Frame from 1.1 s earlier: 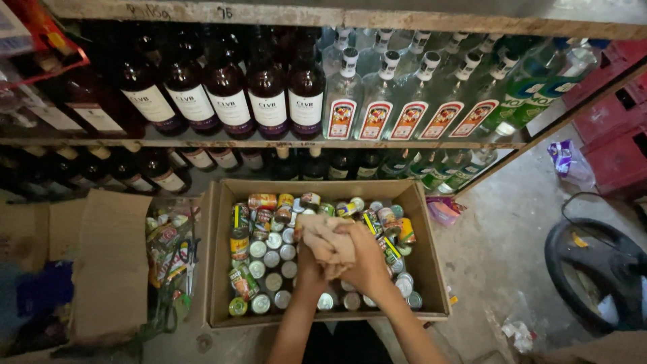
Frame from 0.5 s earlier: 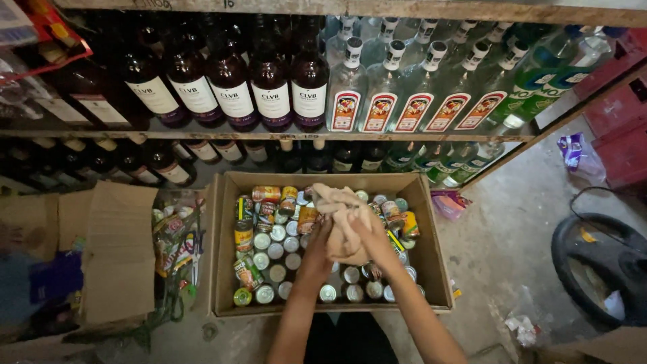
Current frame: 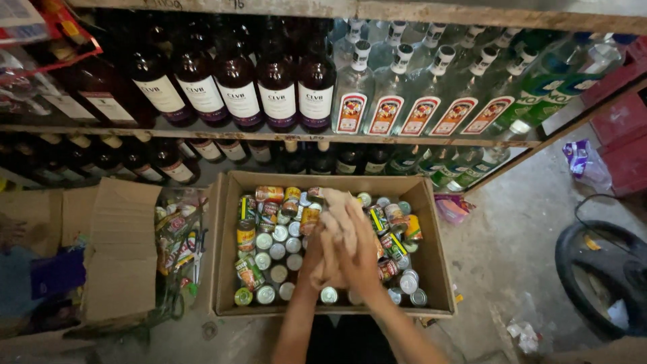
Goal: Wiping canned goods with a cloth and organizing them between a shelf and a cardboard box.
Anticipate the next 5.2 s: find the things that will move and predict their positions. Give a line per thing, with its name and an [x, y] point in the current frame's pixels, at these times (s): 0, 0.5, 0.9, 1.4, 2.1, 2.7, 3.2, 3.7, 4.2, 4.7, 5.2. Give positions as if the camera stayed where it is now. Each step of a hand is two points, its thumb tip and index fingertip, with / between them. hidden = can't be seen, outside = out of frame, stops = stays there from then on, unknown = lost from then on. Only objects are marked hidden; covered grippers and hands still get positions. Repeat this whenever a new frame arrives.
beige cloth: [338, 233] [353, 231] [365, 239] [381, 248] [381, 248] [381, 248] [381, 248] [381, 248] [372, 267] [367, 249] [367, 255]
Young's Town can with yellow stripe: hidden hidden [343, 271] [345, 207] [499, 13] outside outside stops
left hand: [323, 239]/[332, 223] [347, 244]/[334, 217] [343, 254]/[349, 245] [351, 211]/[348, 195] [552, 7]/outside outside outside [512, 35]/[520, 25] [341, 248]/[341, 245] [350, 256]/[347, 253] [373, 254]/[356, 239]
right hand: [337, 238]/[351, 207] [347, 233]/[360, 211] [372, 233]/[380, 226] [375, 230]/[372, 214] [550, 28]/outside outside outside [547, 34]/outside [365, 263]/[368, 231] [377, 245]/[384, 228] [382, 254]/[386, 239]

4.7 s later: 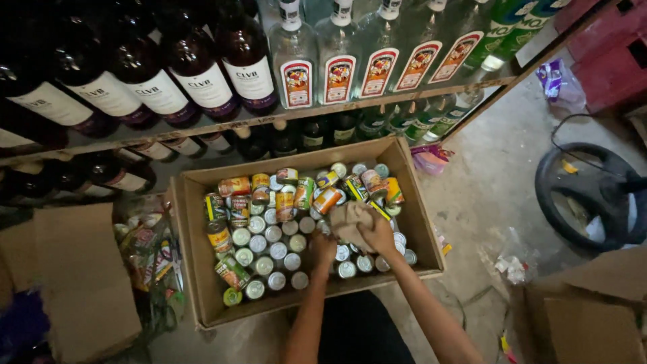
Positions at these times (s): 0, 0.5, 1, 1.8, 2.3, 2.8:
beige cloth: [351, 222] [353, 228] [326, 214] [334, 202] [337, 193] [348, 190]
left hand: [332, 238]/[328, 235] [355, 233]/[335, 220] [342, 255]/[327, 234] [332, 238]/[313, 219] [330, 240]/[313, 218] [325, 228]/[311, 206]
right hand: [357, 225]/[361, 205] [364, 231]/[366, 215] [335, 242]/[336, 215] [344, 228]/[337, 190] [344, 216]/[349, 181] [343, 199]/[338, 194]

